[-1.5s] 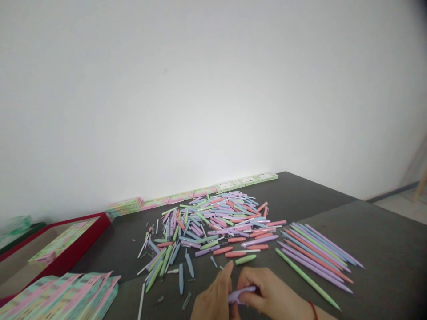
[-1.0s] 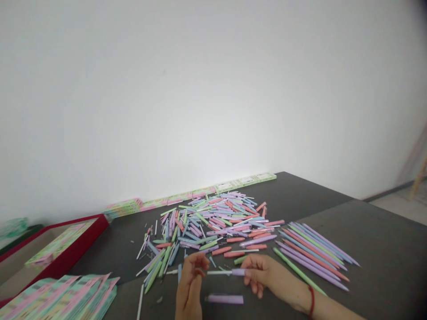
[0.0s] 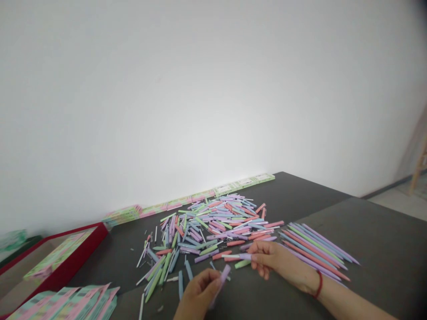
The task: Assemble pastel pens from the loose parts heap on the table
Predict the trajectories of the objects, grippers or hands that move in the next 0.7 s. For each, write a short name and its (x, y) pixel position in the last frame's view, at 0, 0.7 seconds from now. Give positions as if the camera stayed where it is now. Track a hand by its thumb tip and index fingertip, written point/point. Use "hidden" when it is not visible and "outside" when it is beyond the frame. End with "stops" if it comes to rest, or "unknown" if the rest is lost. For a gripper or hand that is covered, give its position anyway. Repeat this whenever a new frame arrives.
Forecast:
purple pen barrel: (220, 284) (211, 288)
white pen refill: (232, 257) (231, 269)
right hand: (248, 256)/(250, 259) (252, 264)/(254, 267)

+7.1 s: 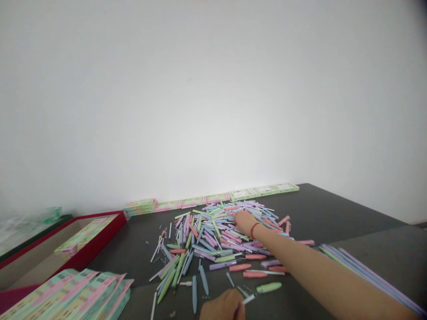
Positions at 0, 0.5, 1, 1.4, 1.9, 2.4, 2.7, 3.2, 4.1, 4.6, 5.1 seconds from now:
white pen refill: hidden hidden (248, 301) (246, 300) (247, 304) hidden hidden hidden hidden (248, 314) (244, 293)
purple pen grip tip: hidden hidden outside (276, 296) (282, 293) (268, 319) outside outside outside (273, 311) (281, 304)
right hand: (233, 227)/(233, 220) (235, 222)/(236, 221) outside (272, 299)/(271, 299) (279, 297)/(278, 297) outside outside outside (275, 318)/outside (279, 312)/(278, 314) (287, 301)/(286, 304)

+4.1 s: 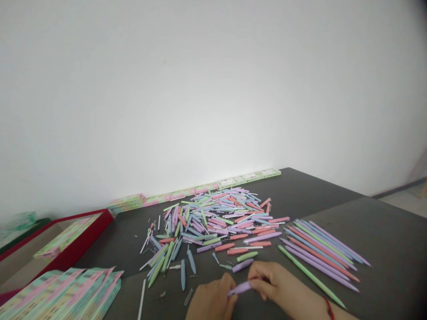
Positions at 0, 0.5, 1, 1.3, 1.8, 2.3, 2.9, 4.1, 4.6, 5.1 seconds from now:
white pen refill: hidden (232, 284) (228, 268) (229, 269) (231, 271) (238, 279) (238, 283) (239, 284) (240, 290) (239, 285)
purple pen grip tip: (242, 288) (247, 279) (256, 272) (248, 279) (269, 314) stops
left hand: (228, 297)/(232, 294) (224, 288)/(228, 294) (216, 275)/(218, 286) (218, 276)/(220, 287) (220, 279)/(221, 290) (224, 285)/(227, 297) (224, 288)/(227, 298) (225, 288)/(227, 299) (227, 297)/(234, 295) (230, 288)/(231, 301)
right hand: (252, 284)/(256, 293) (255, 279)/(254, 281) (263, 269)/(262, 272) (256, 274)/(257, 275) (260, 264)/(255, 265) (270, 273)/(270, 274) (269, 281)/(267, 278) (268, 284)/(266, 283) (257, 289)/(255, 291) (255, 301)/(243, 269)

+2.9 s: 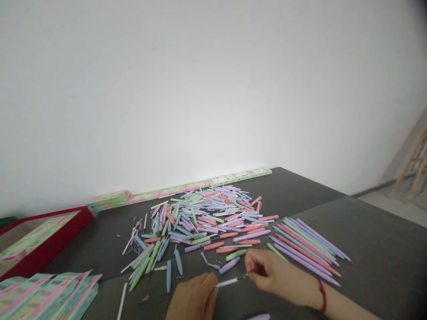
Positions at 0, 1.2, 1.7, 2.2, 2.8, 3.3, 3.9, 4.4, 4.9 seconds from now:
white pen refill: (226, 283) (226, 284) (227, 290) (227, 285) (214, 270) (217, 273) (221, 278) (223, 281) (224, 284)
purple pen grip tip: (259, 317) (259, 317) (259, 317) (259, 317) (255, 292) (255, 275) (255, 261) (247, 270) (246, 274)
small metal spring: (244, 277) (243, 280) hidden hidden hidden hidden (231, 272) (232, 277) hidden
left hand: (211, 288)/(214, 299) (212, 289)/(214, 300) (214, 298)/(221, 295) (217, 288)/(218, 302) (210, 276)/(212, 292) unknown
right hand: (256, 279)/(255, 277) (255, 283)/(254, 282) (244, 288)/(243, 291) (242, 301)/(231, 269) (254, 297)/(260, 291) (264, 317)/(267, 311) (262, 263)/(258, 265) (254, 272)/(250, 274) (252, 277)/(248, 280)

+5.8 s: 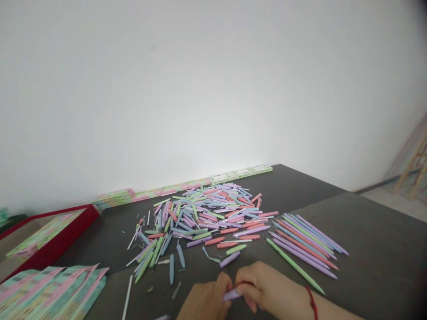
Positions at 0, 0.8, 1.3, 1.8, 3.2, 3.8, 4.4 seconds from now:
white pen refill: hidden hidden hidden hidden hidden (217, 257) (230, 276)
purple pen grip tip: (233, 294) (231, 288) (230, 288) (236, 281) (253, 255) (245, 259) (248, 249)
left hand: (221, 306)/(228, 294) (221, 299)/(224, 294) (211, 293)/(224, 285) (221, 289)/(227, 287) unknown
right hand: (243, 290)/(252, 308) (240, 286)/(250, 302) (239, 290)/(241, 299) (239, 280)/(245, 291) (255, 250)/(249, 255) (250, 261)/(244, 265) (246, 276)/(237, 269)

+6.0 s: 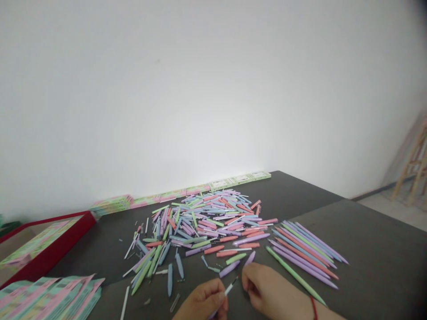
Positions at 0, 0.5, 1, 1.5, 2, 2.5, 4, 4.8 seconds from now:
white pen refill: (228, 289) (228, 289) (228, 289) (228, 289) (228, 289) (225, 300) (223, 287) (221, 287)
left hand: (226, 295)/(224, 309) (227, 295)/(224, 310) (228, 295)/(224, 308) (229, 295)/(224, 309) (228, 295)/(223, 309) outside/(222, 303) (191, 282)/(203, 275) (198, 273)/(207, 269)
right hand: (257, 289)/(246, 288) (235, 269)/(242, 273) (234, 275)/(241, 276) (234, 274)/(238, 275) (235, 273)/(238, 276) (235, 296)/(232, 297) (242, 282)/(240, 287) (224, 228)/(225, 223)

